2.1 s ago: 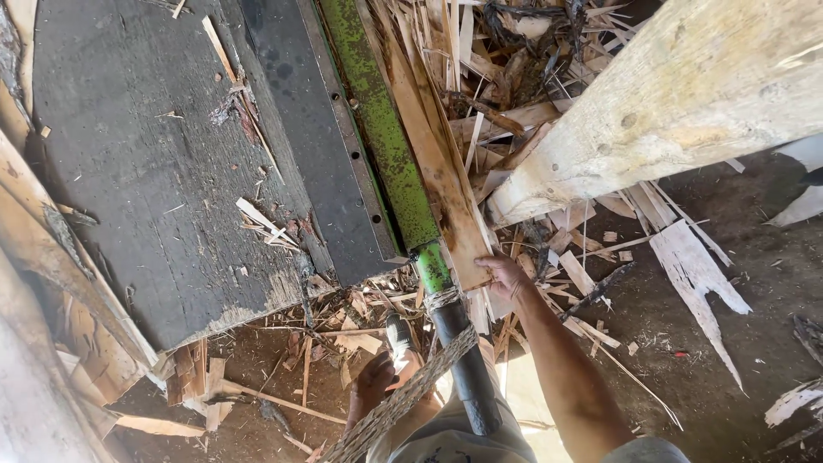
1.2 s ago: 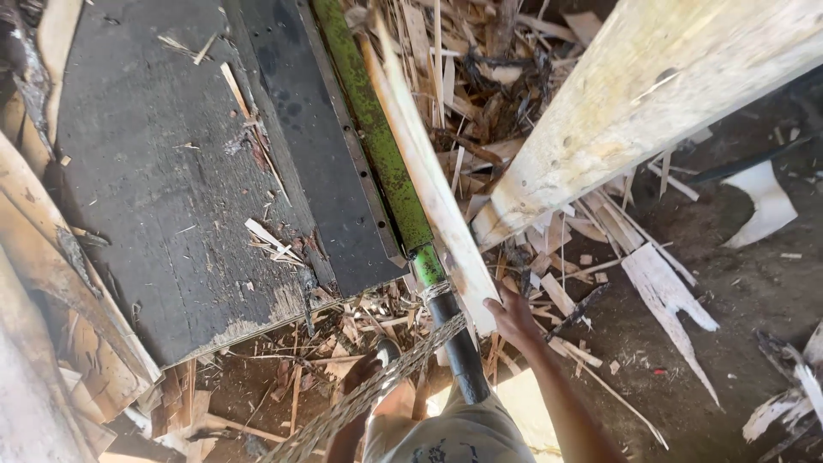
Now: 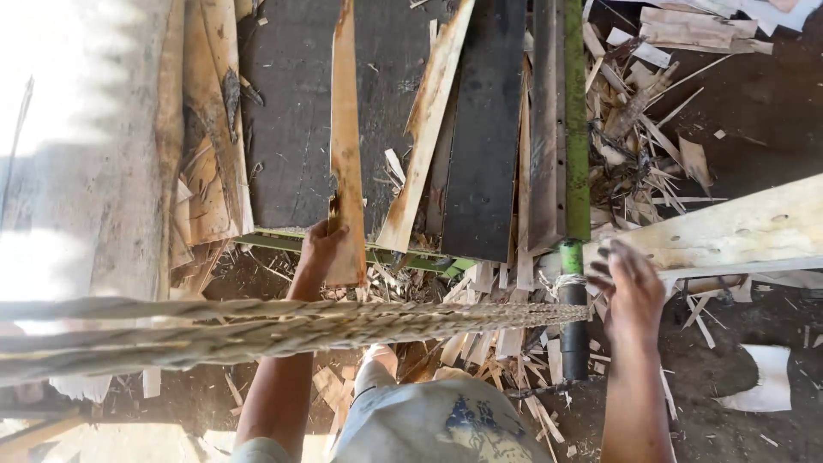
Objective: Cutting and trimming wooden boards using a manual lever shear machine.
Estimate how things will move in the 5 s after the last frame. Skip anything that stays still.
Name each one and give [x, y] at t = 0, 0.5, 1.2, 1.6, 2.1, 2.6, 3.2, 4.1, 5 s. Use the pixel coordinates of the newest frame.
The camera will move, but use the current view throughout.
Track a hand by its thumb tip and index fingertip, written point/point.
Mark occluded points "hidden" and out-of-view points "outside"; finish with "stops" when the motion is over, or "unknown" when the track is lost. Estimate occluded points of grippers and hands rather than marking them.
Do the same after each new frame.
long tapered wood strip with dark notch: [345, 148] [319, 159] [342, 134] [342, 134] [342, 134] [342, 134] [327, 133] [315, 144] [369, 134]
pale wood strip with ragged brown edge: [428, 122] [425, 126] [367, 118] [330, 45] [557, 150] [557, 150] hidden hidden hidden
left hand: [346, 228]/[346, 224] [333, 262]/[321, 250] [355, 241]/[355, 225] [407, 169]/[406, 147] [446, 192]/[421, 156] [287, 298]/[264, 285] [281, 281]/[264, 273] [289, 288]/[289, 283] [407, 237]/[400, 222]
right hand: [611, 258]/[608, 244] [393, 259]/[416, 230] [366, 263]/[382, 230] [377, 351]/[371, 323] [441, 290]/[445, 283] [460, 254]/[468, 262] [503, 234]/[501, 233] [466, 242]/[477, 241] [599, 247]/[606, 232]

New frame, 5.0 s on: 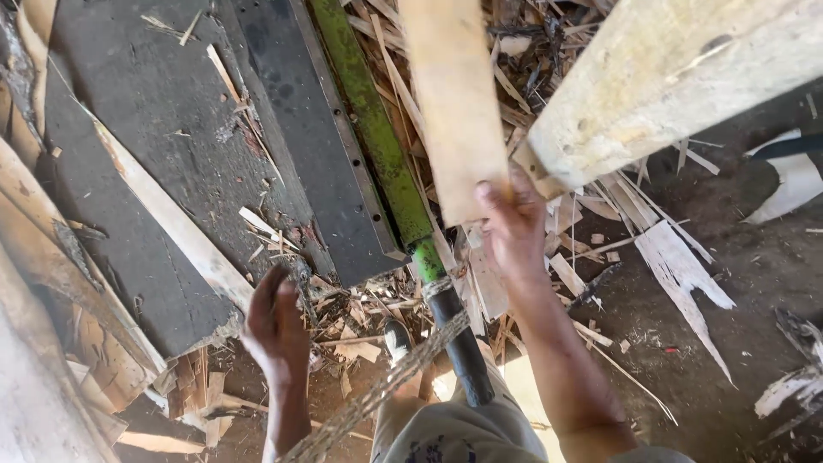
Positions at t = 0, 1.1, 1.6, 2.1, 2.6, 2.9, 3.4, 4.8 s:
long tapered wood strip with dark notch: [174, 216] [178, 228] [177, 228] [185, 222] [191, 216] [200, 216] [203, 223] [209, 223]
wide tan wood strip: [454, 96] [227, 239] [221, 241] [231, 233] [238, 226] [243, 224] [249, 226] [259, 225]
left hand: [284, 285]/[278, 270] [282, 309]/[267, 294] [282, 309]/[262, 296] [291, 304]/[265, 297] [291, 302]/[268, 293] [299, 298]/[275, 288] [296, 303]/[273, 292] [310, 302]/[284, 290]
right hand: [479, 191]/[483, 167] [440, 266]/[455, 259] [427, 238]/[430, 237] [441, 145]/[449, 121] [447, 250]/[471, 252] [453, 235]/[467, 237] [466, 253]/[451, 254] [465, 175]/[464, 177]

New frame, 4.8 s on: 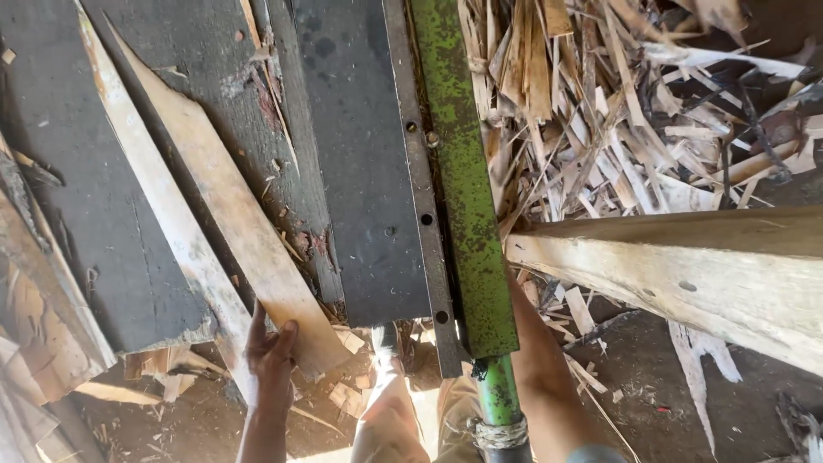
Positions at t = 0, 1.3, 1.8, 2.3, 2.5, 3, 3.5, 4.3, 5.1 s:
green shear lever with black handle: [471, 219] [471, 219] [471, 219] [471, 219] [471, 219] [471, 219] [431, 213] [436, 197] [404, 262]
long tapered wood strip with dark notch: [167, 206] [180, 190] [181, 187] [176, 175] [182, 176] [189, 165] stops
wide tan wood strip: [238, 212] [244, 192] [246, 190] [246, 191] [251, 183] [315, 158] [279, 210] [298, 176] [287, 239]
curled orange wood strip: hidden [565, 67] [517, 46] [496, 106] [501, 98] hidden hidden hidden hidden
left hand: [296, 324]/[264, 299] [303, 306]/[271, 281] [307, 304]/[275, 277] [305, 293]/[273, 269] [313, 290]/[280, 267] [300, 330]/[286, 295] [181, 252]/[187, 239] [211, 187]/[212, 170] [304, 313]/[309, 287]
right hand: [502, 173]/[498, 173] [574, 103]/[558, 98] [515, 148]/[527, 149] [503, 203]/[521, 205] [510, 237]/[527, 218] [588, 419]/[543, 351] [485, 436]/[516, 358] [474, 349]/[496, 325] [465, 430]/[491, 395]

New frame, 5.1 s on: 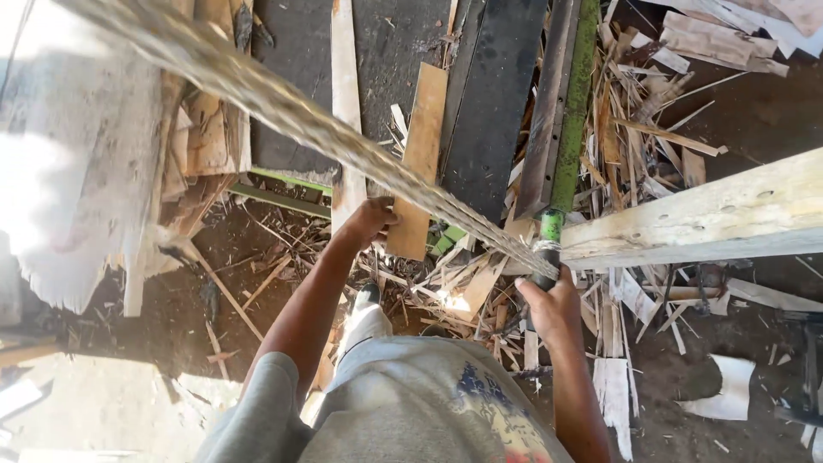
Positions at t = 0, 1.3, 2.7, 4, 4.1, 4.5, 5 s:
green shear lever with black handle: [568, 141] [556, 151] [557, 141] [573, 158] [571, 157] [566, 158] [580, 151]
long tapered wood strip with dark notch: [345, 90] [345, 90] [344, 75] [385, 211] [386, 207] [338, 214] [382, 128]
wide tan wood strip: [419, 157] [485, 133] hidden hidden hidden hidden hidden
left hand: [400, 209]/[402, 201] [464, 188]/[462, 159] [371, 227]/[331, 194] [234, 289]/[250, 257] [238, 276]/[255, 247] [184, 236]/[206, 216] [270, 73]/[303, 73]
right hand: [522, 282]/[538, 274] [517, 286]/[536, 267] [511, 285]/[531, 278] [530, 312]/[544, 281] [530, 313]/[543, 282] [535, 315]/[555, 283] [551, 306]/[569, 282]

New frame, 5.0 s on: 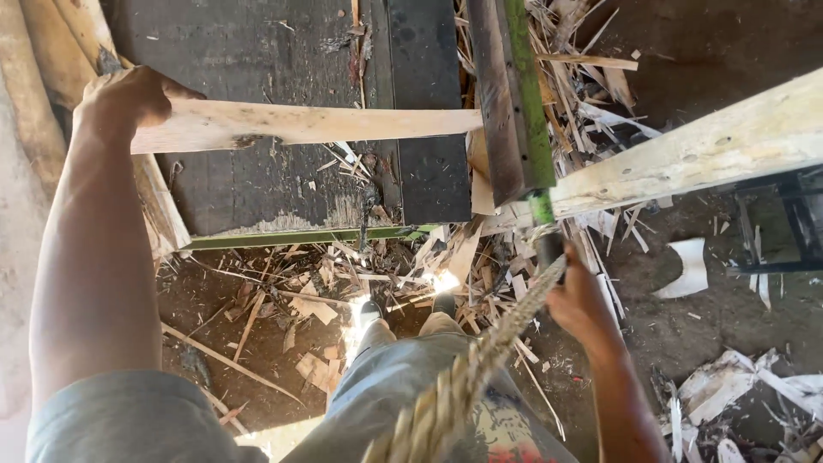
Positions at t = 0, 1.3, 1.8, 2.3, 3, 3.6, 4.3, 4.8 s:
green shear lever with black handle: [530, 116] [521, 119] [523, 121] [524, 125] [512, 134] [504, 138] [501, 126] [518, 82]
long tapered wood strip with dark notch: [302, 125] [415, 87] [432, 78] [444, 79] [448, 75] [447, 85] [401, 134] outside
left hand: [147, 119]/[187, 102] [416, 181]/[410, 152] [426, 167]/[426, 129] [433, 164]/[437, 133] [443, 139]/[442, 130] [440, 144]/[440, 125] [388, 236]/[386, 223] [67, 275]/[71, 266]
right hand: [542, 279]/[551, 247] [523, 285]/[535, 257] [527, 291]/[541, 248] [521, 283]/[537, 252] [507, 278]/[525, 250] [503, 281]/[518, 253] [497, 269]/[515, 256] [520, 248]/[532, 230]

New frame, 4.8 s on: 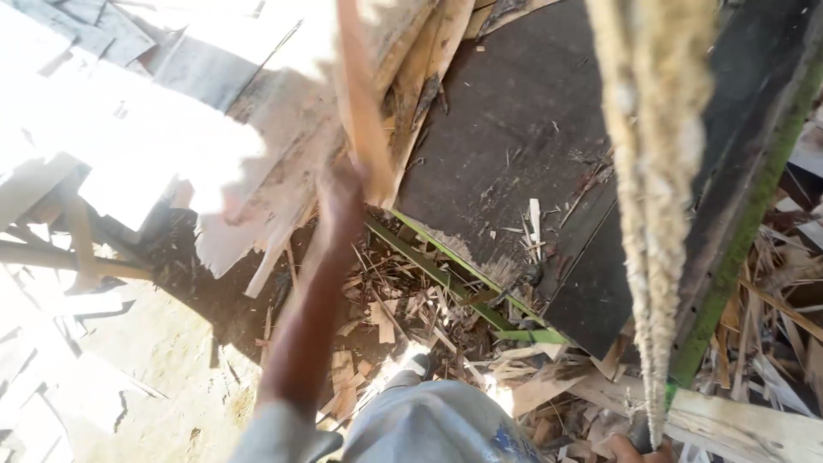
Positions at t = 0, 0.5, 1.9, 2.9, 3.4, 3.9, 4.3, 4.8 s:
green shear lever with black handle: [720, 283] [710, 312] [618, 311] [752, 316] [730, 305] [649, 307] [716, 307] [724, 305]
curled orange wood strip: hidden hidden [666, 296] [580, 242] [565, 215] [544, 199] [564, 245] [620, 269]
left hand: [353, 167]/[355, 165] [532, 327]/[539, 298] [504, 383]/[507, 373] [492, 206]/[483, 204] [497, 154]/[492, 151] [487, 159]/[481, 158] [483, 254]/[487, 241] [560, 320]/[565, 311]
right hand: [620, 421]/[642, 416] [627, 414]/[634, 412] [609, 344]/[597, 351] outside/[675, 410] [640, 454]/[669, 429] [574, 418]/[599, 416] [616, 442]/[650, 434] [626, 444]/[668, 423]

